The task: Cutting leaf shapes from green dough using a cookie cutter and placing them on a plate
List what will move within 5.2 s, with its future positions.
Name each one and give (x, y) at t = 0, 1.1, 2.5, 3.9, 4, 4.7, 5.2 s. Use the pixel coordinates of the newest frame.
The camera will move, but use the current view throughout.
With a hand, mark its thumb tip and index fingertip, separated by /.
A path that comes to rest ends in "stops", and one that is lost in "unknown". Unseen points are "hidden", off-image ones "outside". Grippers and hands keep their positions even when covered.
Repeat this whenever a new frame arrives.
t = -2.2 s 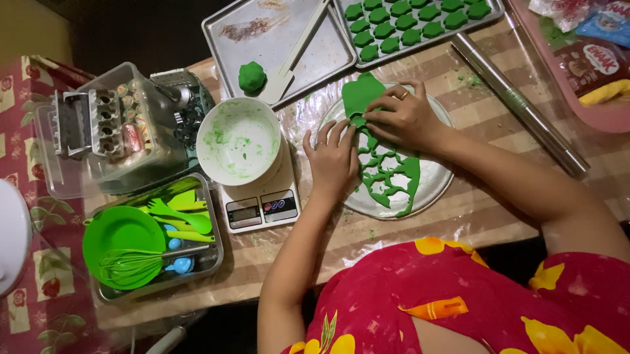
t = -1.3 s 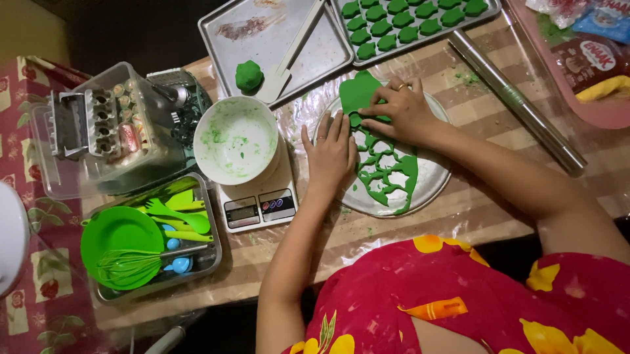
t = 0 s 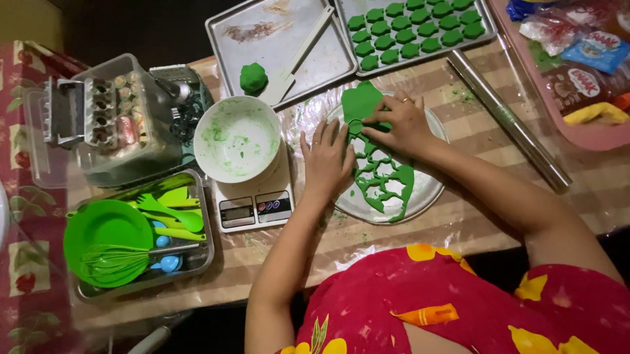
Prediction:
right hand: (364, 128)/(369, 122) (365, 128)/(370, 121) (363, 128)/(367, 120) (361, 127)/(363, 117) (362, 127)/(362, 116) (356, 136)/(348, 121) (357, 136)/(344, 113)

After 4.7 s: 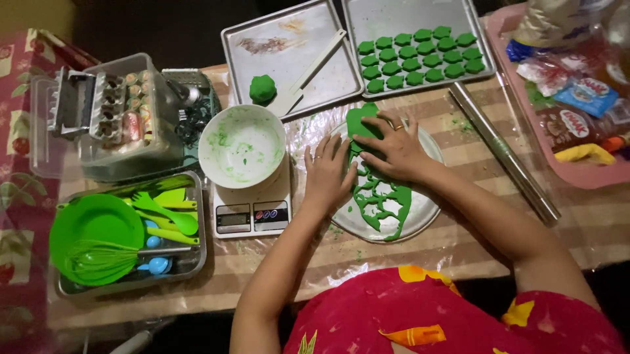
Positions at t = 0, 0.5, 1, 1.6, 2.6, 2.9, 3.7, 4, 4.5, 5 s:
small metal leaf cookie cutter: (357, 148) (359, 146) (361, 145) hidden (359, 143) (359, 147) (351, 166) (352, 173) (358, 165) (363, 158)
green dough leaf cutout: hidden hidden hidden hidden hidden hidden (350, 169) (352, 166) (355, 162) (358, 157)
left hand: (355, 165)/(348, 140) (357, 164)/(350, 139) (358, 162)/(349, 139) (357, 162)/(348, 140) (357, 162)/(349, 139) (358, 162)/(350, 138) (361, 165)/(360, 158) (361, 175)/(360, 167) (358, 176)/(361, 157) (364, 169)/(357, 149)
right hand: (362, 154)/(356, 139) (364, 155)/(352, 131) (363, 155)/(355, 137) (359, 151)/(356, 141) (359, 150)/(361, 139) (363, 147)/(362, 137) (360, 163)/(351, 155) (364, 170)/(352, 165) (362, 171)/(351, 168) (358, 165)/(356, 152)

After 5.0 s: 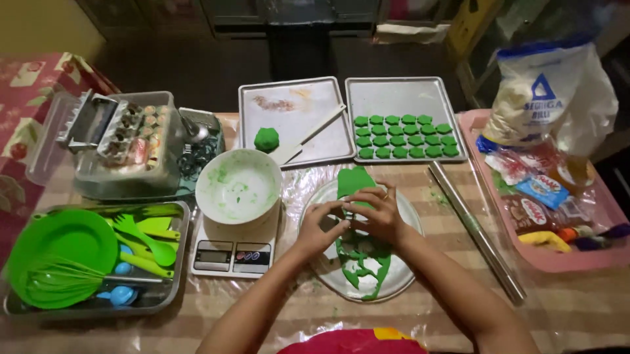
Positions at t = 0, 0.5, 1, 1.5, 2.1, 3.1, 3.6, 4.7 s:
green dough leaf cutout: (344, 212) (336, 207) (326, 200) (344, 209) (341, 209) (343, 210) (341, 208) (347, 215)
left hand: (348, 224)/(344, 205) (341, 211)/(335, 204) (327, 200)/(321, 190) (342, 212)/(345, 200) (340, 210)/(344, 201) (344, 213)/(343, 202) (339, 208)/(341, 198) (348, 221)/(347, 209)

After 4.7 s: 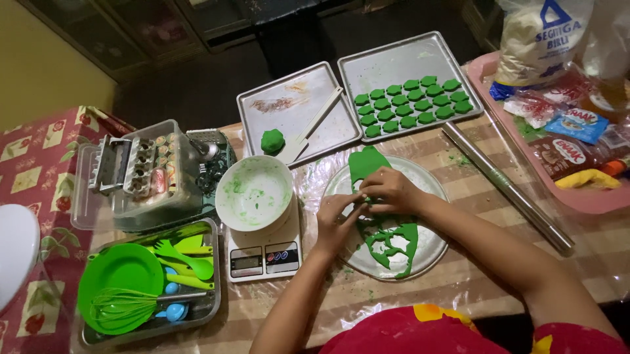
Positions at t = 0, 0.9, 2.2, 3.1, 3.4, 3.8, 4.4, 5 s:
green dough leaf cutout: (363, 199) (360, 196) (358, 192) (359, 185) (396, 131) (458, 67) (449, 76) (448, 77)
left hand: (365, 205)/(361, 193) (370, 206)/(357, 185) (352, 199)/(351, 179) (359, 198)/(353, 182) (358, 198)/(352, 182) (351, 197)/(350, 184) (350, 197)/(354, 187) (351, 197)/(356, 190)
right hand: (361, 207)/(359, 195) (363, 197)/(360, 191) (360, 193)/(357, 180) (367, 185)/(366, 177) (387, 138)/(391, 120) (461, 62)/(461, 53) (453, 70)/(451, 64) (445, 83)/(448, 70)

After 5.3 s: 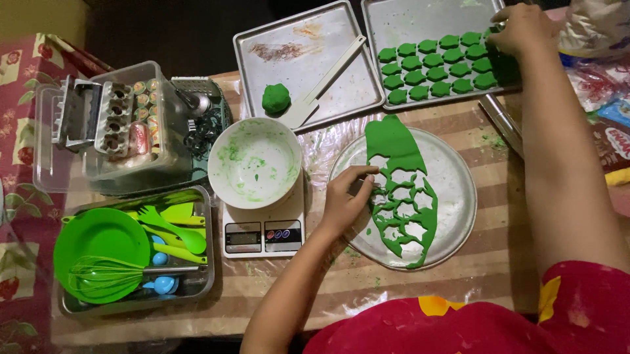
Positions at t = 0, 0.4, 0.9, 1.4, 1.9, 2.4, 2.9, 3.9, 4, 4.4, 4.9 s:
small metal leaf cookie cutter: (379, 197) (379, 197) (379, 197) (379, 197) (379, 197) (379, 197) (393, 191) (409, 156) stops
left hand: (371, 177)/(377, 170) (372, 178)/(378, 172) (372, 178)/(379, 173) (372, 178)/(378, 173) (372, 177)/(379, 173) (375, 178)/(373, 157) (365, 175)/(369, 155) (381, 181)/(380, 160) (381, 181)/(380, 160) (382, 181)/(381, 161) (393, 187)/(395, 163)
right hand: (485, 41)/(492, 21) (484, 37)/(490, 23) (459, 44)/(470, 27) (462, 42)/(467, 27) (463, 43)/(467, 26) (431, 67)/(432, 50) (391, 194)/(391, 166) (409, 162)/(411, 147) (410, 162)/(411, 147) (407, 162)/(409, 148) (412, 157)/(412, 146)

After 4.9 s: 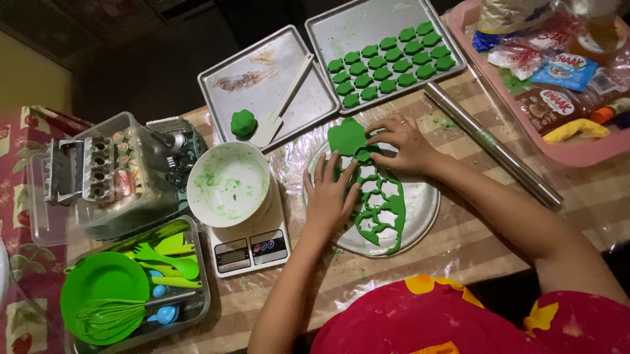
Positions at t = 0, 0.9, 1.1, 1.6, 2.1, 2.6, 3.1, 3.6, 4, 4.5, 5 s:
right hand: (370, 155)/(368, 145) (368, 156)/(368, 146) (368, 157)/(369, 146) (368, 156)/(369, 149) (368, 157)/(369, 150) (370, 157)/(370, 152) (373, 149)/(372, 144) (372, 153)/(375, 148) (372, 156)/(377, 155) (369, 155)/(376, 154) (360, 159)/(360, 150)

